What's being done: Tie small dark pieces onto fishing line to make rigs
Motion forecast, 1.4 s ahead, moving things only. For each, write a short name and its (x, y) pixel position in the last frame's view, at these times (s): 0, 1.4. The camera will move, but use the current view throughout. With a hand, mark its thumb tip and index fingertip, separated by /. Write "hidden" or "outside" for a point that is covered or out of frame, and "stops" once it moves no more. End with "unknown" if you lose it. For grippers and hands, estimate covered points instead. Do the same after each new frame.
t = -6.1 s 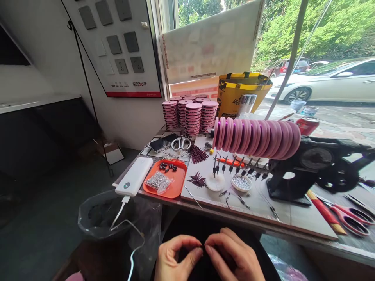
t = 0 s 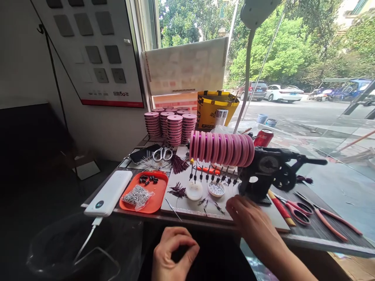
left hand: (197, 244)/(195, 251) (191, 241)/(188, 259)
right hand: (228, 208)/(227, 217) (197, 243)/(194, 254)

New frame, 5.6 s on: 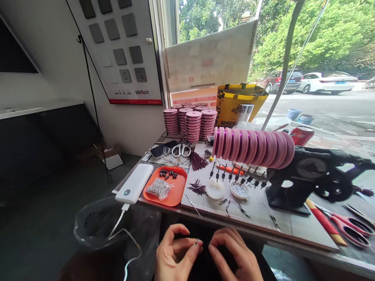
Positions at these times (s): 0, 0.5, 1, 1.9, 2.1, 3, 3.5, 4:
fishing line rig with small dark pieces: (198, 243) (203, 246) (206, 250) (238, 225) (230, 225) hidden hidden hidden
right hand: (212, 245)/(214, 255) (210, 246)/(210, 255) (207, 242)/(209, 254) (241, 220)/(239, 227) (231, 218)/(231, 229) (205, 206)/(204, 214) (204, 206)/(204, 214) (236, 209)/(237, 218)

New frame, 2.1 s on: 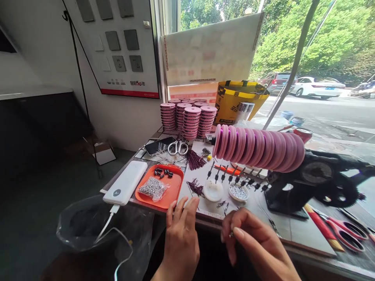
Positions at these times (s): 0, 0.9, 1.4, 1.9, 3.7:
fishing line rig with small dark pieces: (231, 233) hidden hidden hidden (225, 240)
left hand: (186, 224)/(200, 198) (184, 237)/(196, 245) (186, 235)/(195, 247) (181, 235)/(199, 212) unknown
right hand: (234, 226)/(233, 238) (202, 208)/(201, 216) (200, 208)/(201, 216) (234, 212)/(236, 222) (228, 230)/(231, 243)

